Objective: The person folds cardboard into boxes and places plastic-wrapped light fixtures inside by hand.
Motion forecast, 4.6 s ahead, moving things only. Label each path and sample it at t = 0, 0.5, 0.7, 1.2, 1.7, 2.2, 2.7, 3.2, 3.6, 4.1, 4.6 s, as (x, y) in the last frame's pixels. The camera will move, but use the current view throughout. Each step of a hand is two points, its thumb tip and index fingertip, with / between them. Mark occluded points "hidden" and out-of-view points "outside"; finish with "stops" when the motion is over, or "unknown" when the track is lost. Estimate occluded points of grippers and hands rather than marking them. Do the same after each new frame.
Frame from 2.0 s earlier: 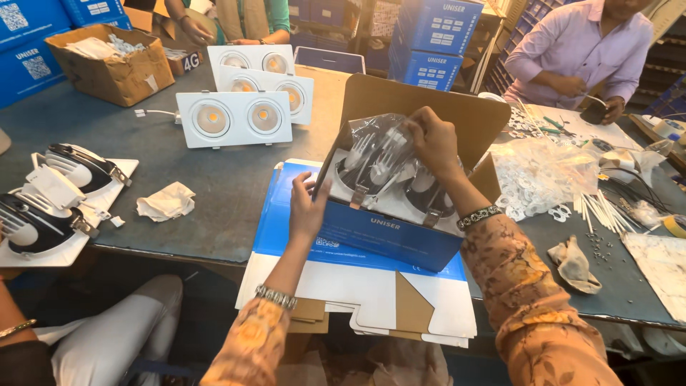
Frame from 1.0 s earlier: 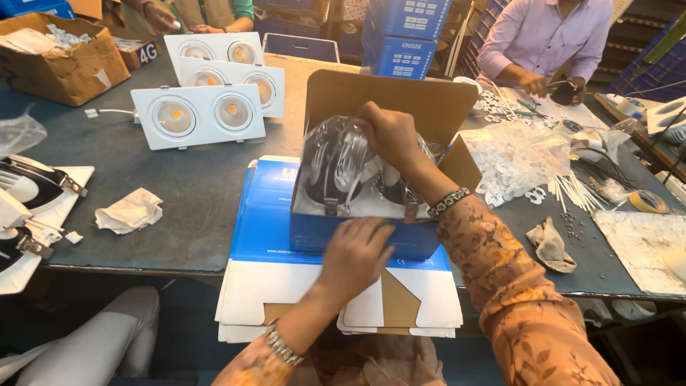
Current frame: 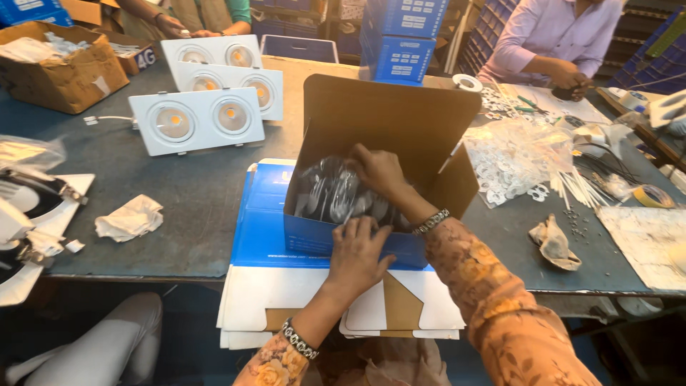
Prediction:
blue cardboard box: (370, 193) (374, 196) (368, 190) (371, 187) (367, 190) (369, 191) (368, 187) (364, 199) (368, 199) (373, 213) (371, 230)
plastic-wrapped dark light fixture: (345, 198) (362, 199) (362, 199) (362, 199) (377, 203) (377, 193) (419, 201) stops
left hand: (391, 259)/(387, 229) (238, 166)/(244, 158) (287, 143)/(281, 134) (350, 177)/(338, 141) (374, 200)/(345, 168) (399, 200)/(396, 172) (417, 127)/(419, 109) (315, 160)/(284, 138) (319, 185)/(287, 137) (321, 189)/(306, 159) (311, 208)/(300, 181)
right hand: (349, 161)/(355, 156) (513, 170)/(507, 167) (442, 177)/(428, 177) (474, 167)/(445, 157) (461, 164)/(436, 156) (465, 155)/(450, 138) (436, 165)/(427, 161) (400, 194)/(422, 168) (408, 193)/(426, 172) (412, 196)/(423, 166) (427, 216)/(443, 170)

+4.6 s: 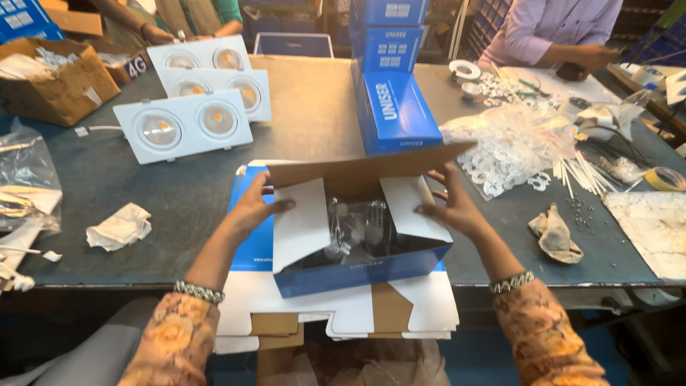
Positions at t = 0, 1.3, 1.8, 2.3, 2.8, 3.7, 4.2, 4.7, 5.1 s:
blue cardboard box: (359, 227) (351, 217) (354, 222) (351, 224) (367, 218) (360, 211) (361, 211) (362, 209) (408, 151)
left hand: (295, 207)/(285, 180) (337, 293)/(329, 238) (334, 265)/(327, 226) (311, 272)/(315, 249) (327, 285)/(304, 253) (328, 284)/(325, 263) (326, 280)/(323, 263) (304, 263)/(264, 252) (341, 138)/(322, 118)
right hand: (418, 211)/(434, 161) (413, 277)/(402, 235) (400, 251)/(404, 220) (398, 254)/(400, 232) (444, 253)/(455, 215) (428, 263)/(441, 242) (454, 249)/(443, 246) (443, 180)/(415, 183) (517, 212)/(478, 186)

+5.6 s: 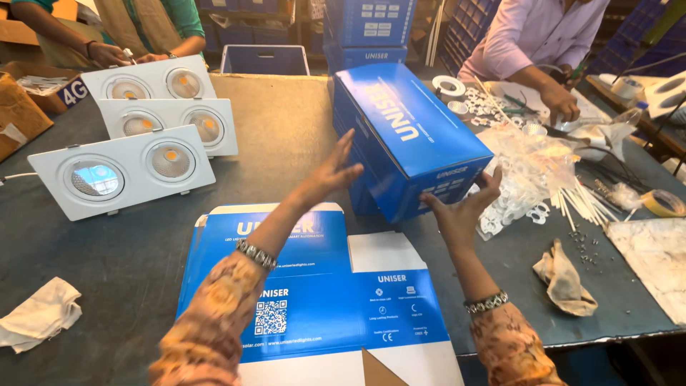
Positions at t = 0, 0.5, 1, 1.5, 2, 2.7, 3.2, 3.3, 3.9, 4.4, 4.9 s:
blue cardboard box: (407, 137) (397, 122) (397, 156) stops
blue cardboard box: (311, 306) (311, 306) (311, 306) (291, 353) (295, 361) outside (413, 375) (395, 370) (378, 358) (346, 374) (368, 367)
left hand: (369, 171)/(357, 129) (387, 170)/(367, 126) (272, 266)/(272, 235) outside outside outside outside/(185, 385) outside/(234, 353) (277, 355)/(283, 330) outside outside
right hand: (418, 198)/(495, 172) (406, 178)/(471, 141) (444, 241)/(466, 208) outside/(452, 359) (442, 385)/(451, 360) (526, 234)/(560, 204) (380, 169)/(406, 155) (335, 190)/(368, 164) (276, 272)/(338, 177) (343, 332)/(329, 260) (277, 337)/(244, 240)

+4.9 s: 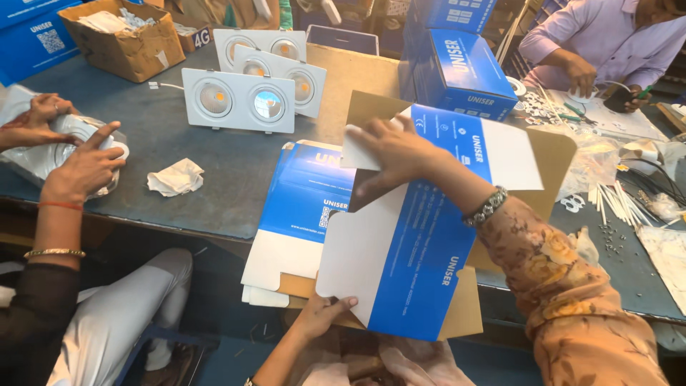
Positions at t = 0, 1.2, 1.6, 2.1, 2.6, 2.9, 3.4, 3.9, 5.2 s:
blue cardboard box: (423, 220) (369, 208) (387, 206) (384, 204) (383, 215) (382, 212) (377, 204) (384, 202) (383, 207)
left hand: (355, 301)/(351, 280) (376, 188)/(400, 105) (418, 219)/(448, 164) (407, 201)/(426, 154) (405, 214)/(414, 163) (400, 218)/(419, 176) (397, 208)/(417, 182) (405, 211)/(422, 195) (335, 243)/(292, 187)
right hand: (367, 191)/(356, 127) (464, 287)/(487, 228) (502, 277)/(541, 212) (487, 262)/(524, 202) (435, 255)/(462, 187) (414, 249)/(463, 187) (405, 235)/(450, 203) (411, 231)/(453, 207) (433, 228)/(454, 203)

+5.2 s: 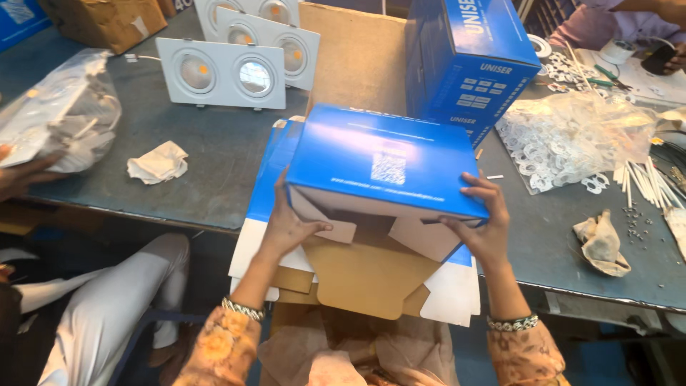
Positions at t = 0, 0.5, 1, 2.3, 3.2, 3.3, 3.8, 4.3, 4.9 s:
blue cardboard box: (384, 193) (386, 184) (390, 199) (372, 200) (371, 201) (373, 197) (371, 174) (378, 170) (375, 161)
left hand: (331, 233)/(283, 171) (342, 202)/(284, 187) (316, 221)/(284, 194) (363, 238)/(339, 211) (333, 261)/(335, 207) (329, 257)/(338, 202) (330, 251)/(335, 211) (330, 251)/(283, 189) (340, 225)/(277, 190)
right hand: (439, 218)/(463, 191) (433, 219)/(462, 200) (497, 224)/(497, 198) (501, 276)/(573, 196) (400, 269)/(389, 217) (401, 265)/(390, 214) (397, 251)/(392, 218) (412, 246)/(473, 192) (400, 224)/(462, 196)

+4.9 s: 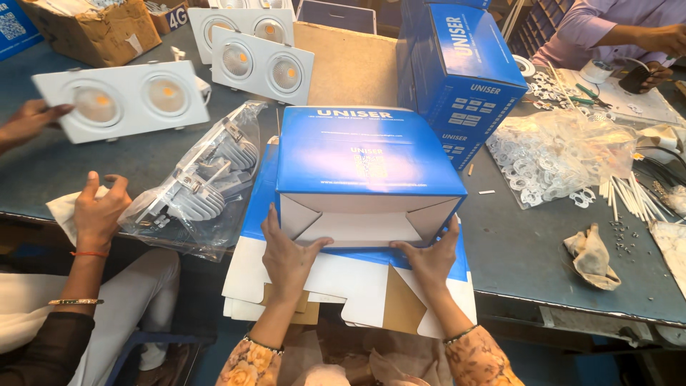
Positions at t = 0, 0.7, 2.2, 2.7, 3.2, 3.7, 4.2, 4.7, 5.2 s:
blue cardboard box: (367, 180) (360, 238) (396, 221) (396, 221) (396, 221) (396, 221) (396, 221) (401, 236) (402, 231)
plastic-wrapped twin light fixture: (198, 180) (198, 180) (215, 187) (205, 162) (165, 227) (342, 261) (437, 231) (409, 226) (413, 222)
left hand: (333, 243)/(269, 208) (265, 237)/(265, 208) (234, 144)/(204, 131) (177, 134)/(165, 142) (108, 210)/(126, 193) (277, 253)/(296, 233) (290, 239)/(278, 225) (295, 196)/(296, 185) (276, 211)/(277, 199)
right hand: (392, 241)/(452, 214) (485, 240)/(457, 231) (503, 277)/(523, 255) (514, 297)/(531, 278) (417, 343)/(401, 310) (434, 332)/(409, 291) (541, 257)/(518, 234) (515, 214)/(473, 200) (523, 215)/(503, 198)

